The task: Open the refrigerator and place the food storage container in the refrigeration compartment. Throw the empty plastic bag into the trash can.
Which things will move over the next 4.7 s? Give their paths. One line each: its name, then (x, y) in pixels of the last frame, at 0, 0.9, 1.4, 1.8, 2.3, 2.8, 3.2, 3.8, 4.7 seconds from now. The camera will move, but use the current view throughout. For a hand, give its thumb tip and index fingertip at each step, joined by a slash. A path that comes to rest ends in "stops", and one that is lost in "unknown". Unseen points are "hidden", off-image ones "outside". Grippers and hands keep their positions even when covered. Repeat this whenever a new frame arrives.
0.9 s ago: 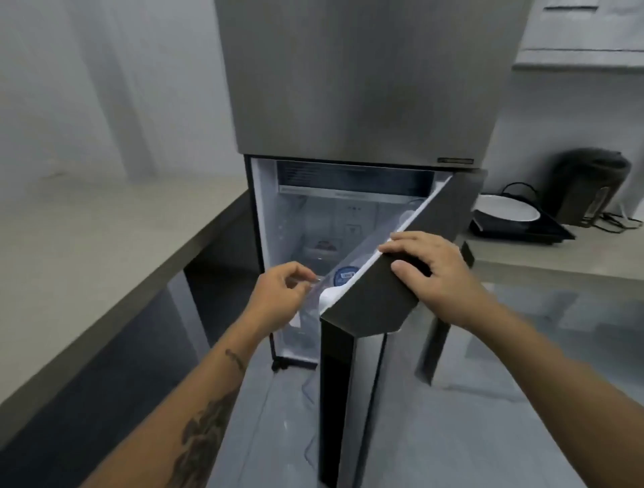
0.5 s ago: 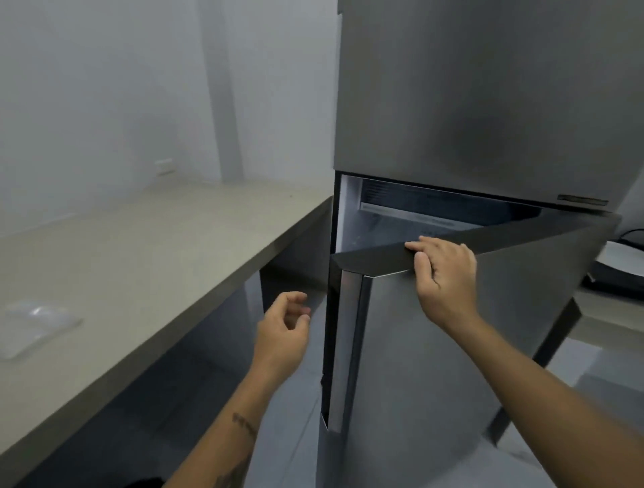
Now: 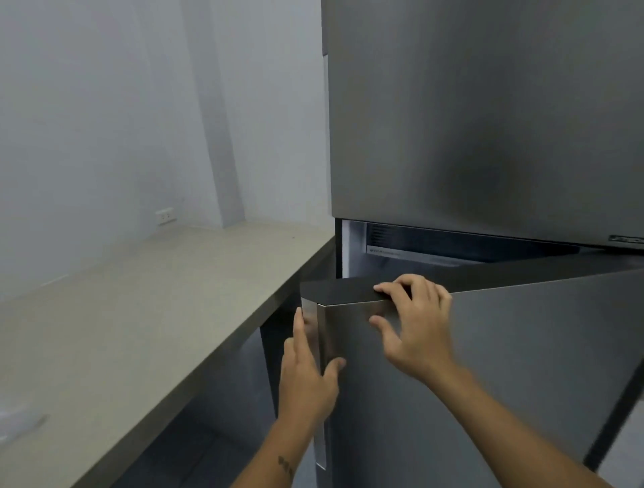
stainless steel lower refrigerator door: (478, 372) (438, 300) (337, 292) hidden hidden hidden hidden hidden hidden
clear empty plastic bag: (14, 423) (14, 423) (14, 423) (14, 423) outside (5, 439) outside outside outside
left hand: (344, 357)/(295, 308) (338, 263)/(335, 249) (187, 313)/(195, 306) (1, 382)/(12, 370) outside outside outside outside outside
right hand: (374, 320)/(380, 292) (382, 288)/(371, 253) (236, 300)/(238, 280) (88, 349)/(85, 333) (30, 386)/(23, 382) (4, 391)/outside outside outside outside

